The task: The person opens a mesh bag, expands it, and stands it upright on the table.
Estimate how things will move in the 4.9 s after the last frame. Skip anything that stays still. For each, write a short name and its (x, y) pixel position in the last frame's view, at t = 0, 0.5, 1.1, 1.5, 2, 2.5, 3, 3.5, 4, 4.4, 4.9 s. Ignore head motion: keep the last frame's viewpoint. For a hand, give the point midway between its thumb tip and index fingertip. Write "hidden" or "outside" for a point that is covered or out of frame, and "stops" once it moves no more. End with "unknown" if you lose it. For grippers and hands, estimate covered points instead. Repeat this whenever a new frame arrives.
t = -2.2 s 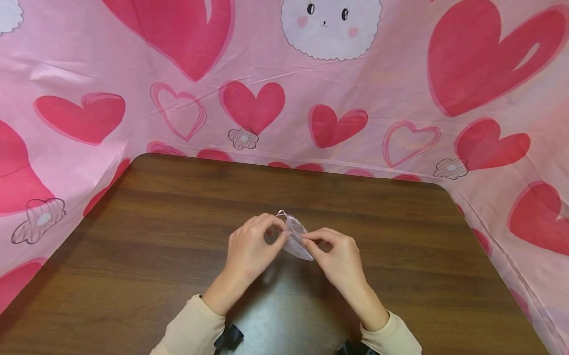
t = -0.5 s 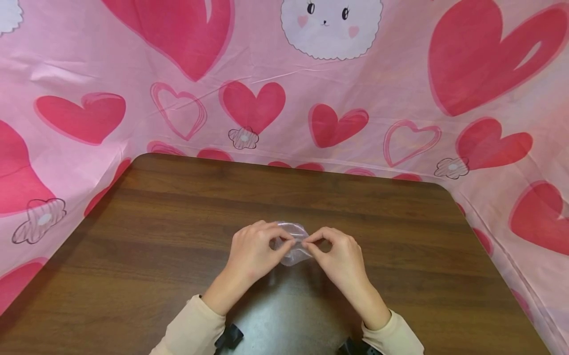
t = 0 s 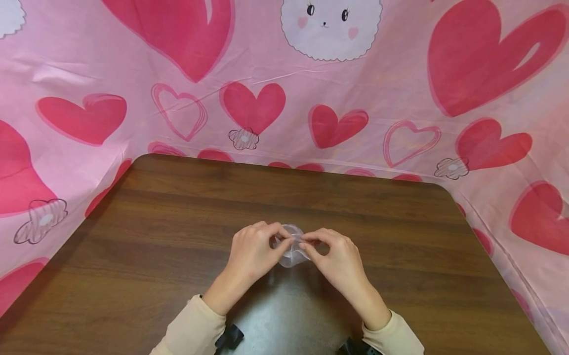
right hand: (302, 245) (304, 248) (300, 245) (301, 238) (308, 238) (312, 237) (309, 240) (311, 243) (308, 246) stops

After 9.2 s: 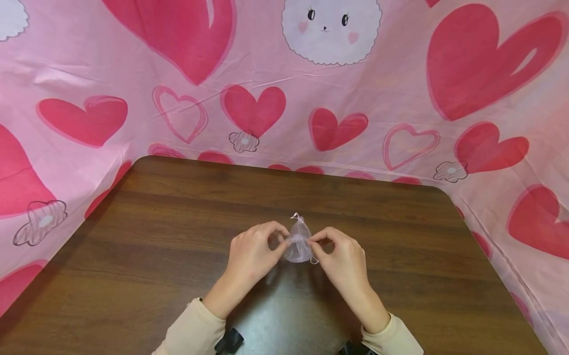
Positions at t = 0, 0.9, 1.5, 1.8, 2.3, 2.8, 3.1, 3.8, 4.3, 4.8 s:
right hand: (311, 244) (300, 248) (303, 253) (308, 247) (311, 248) (305, 249) (301, 247) (310, 241) (307, 248) (304, 242)

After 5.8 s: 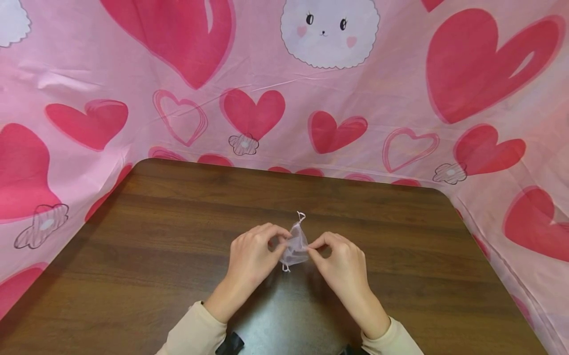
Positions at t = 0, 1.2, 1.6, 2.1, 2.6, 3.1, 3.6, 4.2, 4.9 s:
left hand: (289, 242) (286, 241) (290, 245) (298, 250) (288, 237) (290, 238) (295, 243) (290, 239) (291, 237)

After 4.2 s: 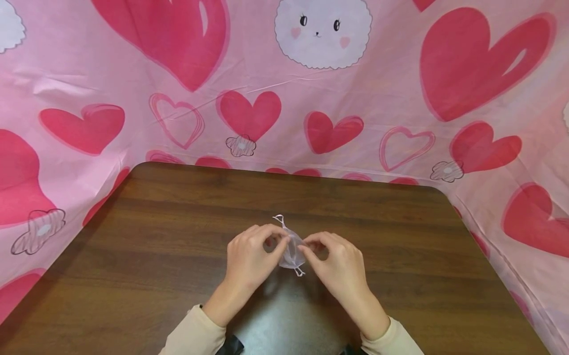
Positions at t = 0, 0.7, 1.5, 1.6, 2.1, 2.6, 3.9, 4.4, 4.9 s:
sheer pale pink mesh drawstring bag: (292, 249) (295, 245) (290, 243) (291, 243) (289, 237) (294, 228) (294, 242) (293, 248) (293, 249)
left hand: (287, 240) (288, 237) (284, 233) (284, 231) (276, 225) (276, 226) (278, 231) (277, 240) (276, 242)
right hand: (303, 248) (307, 248) (313, 238) (315, 237) (307, 245) (311, 239) (313, 241) (310, 244) (309, 244)

